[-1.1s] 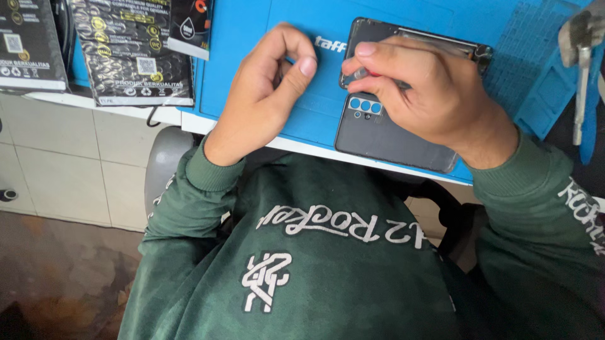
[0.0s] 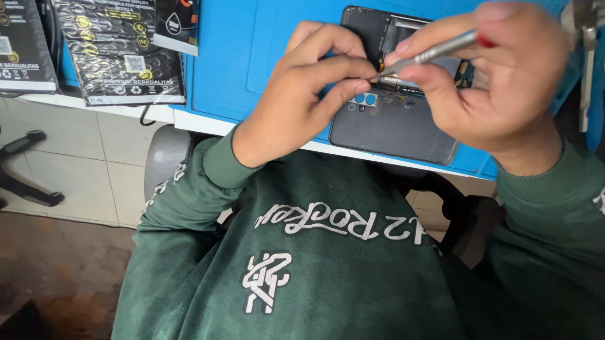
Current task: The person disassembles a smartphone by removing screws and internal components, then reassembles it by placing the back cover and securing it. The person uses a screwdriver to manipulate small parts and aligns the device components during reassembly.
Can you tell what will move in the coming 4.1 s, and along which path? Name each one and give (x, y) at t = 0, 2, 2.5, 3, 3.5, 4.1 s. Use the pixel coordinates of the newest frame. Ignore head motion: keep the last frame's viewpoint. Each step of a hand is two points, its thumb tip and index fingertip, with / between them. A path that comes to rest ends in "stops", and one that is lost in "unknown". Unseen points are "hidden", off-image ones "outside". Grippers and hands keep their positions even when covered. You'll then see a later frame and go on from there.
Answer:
silver precision screwdriver with red cap: (433, 54) (417, 75) (417, 73) (417, 72) (541, 5) (538, 16)
right hand: (409, 60)/outside (373, 90)/(390, 74) (376, 89)/(387, 65) (380, 87)/(434, 46) (473, 44)/outside (469, 33)/(493, 15)

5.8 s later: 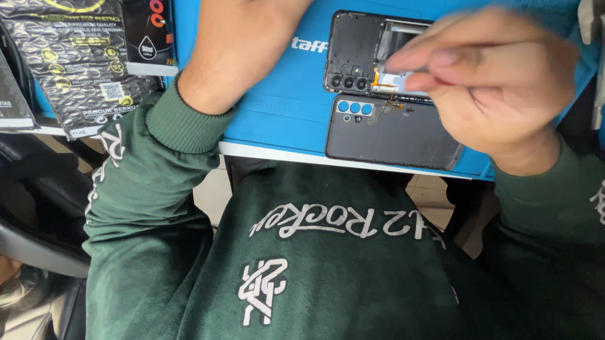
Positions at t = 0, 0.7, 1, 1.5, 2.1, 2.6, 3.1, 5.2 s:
silver precision screwdriver with red cap: (422, 69) (414, 67) (419, 64) (421, 44) (462, 10) (449, 13) (439, 10) hidden
right hand: (397, 85)/(438, 50) (391, 87)/(430, 46) (393, 90)/(437, 44) (416, 57)/(428, 29) (454, 26)/(458, 7) (437, 23)/outside (414, 37)/outside (324, 69)/(331, 51)

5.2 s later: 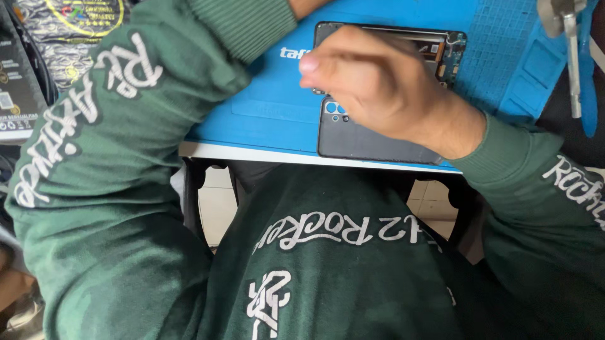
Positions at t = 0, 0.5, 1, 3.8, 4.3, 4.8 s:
silver precision screwdriver with red cap: hidden hidden (434, 0) hidden (355, 70) (443, 20)
right hand: (310, 77)/(313, 62) (320, 66)/(325, 43) (397, 34)/outside (352, 90)/(361, 74) (336, 97)/(363, 47) (406, 50)/(434, 22)

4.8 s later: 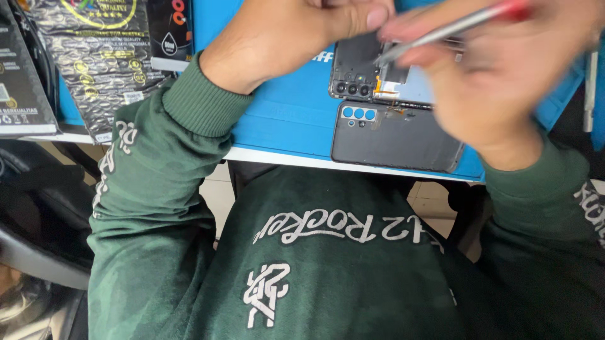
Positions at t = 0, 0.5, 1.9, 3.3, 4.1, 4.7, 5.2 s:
silver precision screwdriver with red cap: (452, 29) (463, 17) (388, 76) (382, 92) hidden hidden (353, 70)
left hand: (378, 10)/(385, 11) (385, 47)/(393, 37) (342, 66)/(379, 48) (347, 79)/(356, 66) outside outside outside
right hand: (415, 57)/(443, 30) (448, 46)/(496, 6) (374, 91)/(399, 56) (378, 89)/(368, 76) (338, 97)/(330, 66) (345, 89)/(335, 69) (347, 78)/(342, 44)

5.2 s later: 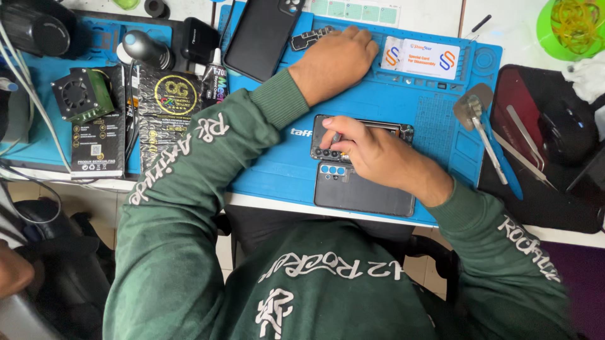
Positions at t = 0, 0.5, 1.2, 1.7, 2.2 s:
silver precision screwdriver with red cap: (336, 138) (368, 122) (462, 82) (459, 84) (455, 86)
left hand: (361, 59)/(363, 51) (375, 82)/(386, 64) (392, 112)/(401, 91) (395, 115)/(408, 83) (395, 117)/(408, 88)
right hand: (334, 146)/(327, 121) (355, 132)/(367, 91) (437, 85)/(512, 46) (433, 90)/(504, 52) (422, 87)/(492, 44)

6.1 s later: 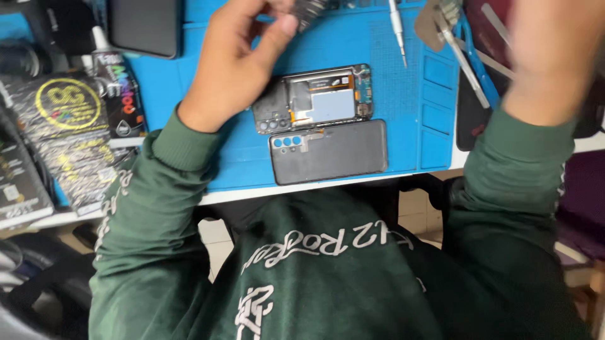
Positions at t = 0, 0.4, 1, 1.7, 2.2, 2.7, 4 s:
small black plastic speaker cover: (308, 11) (302, 68) (321, 97) (346, 90) (362, 97) (356, 96) (353, 93)
left hand: (298, 23)/(296, 14) (318, 78)/(310, 73) (351, 104)/(335, 74) (341, 87)/(344, 60) (325, 71)/(328, 58) (345, 97)/(352, 70) (359, 80)/(362, 71)

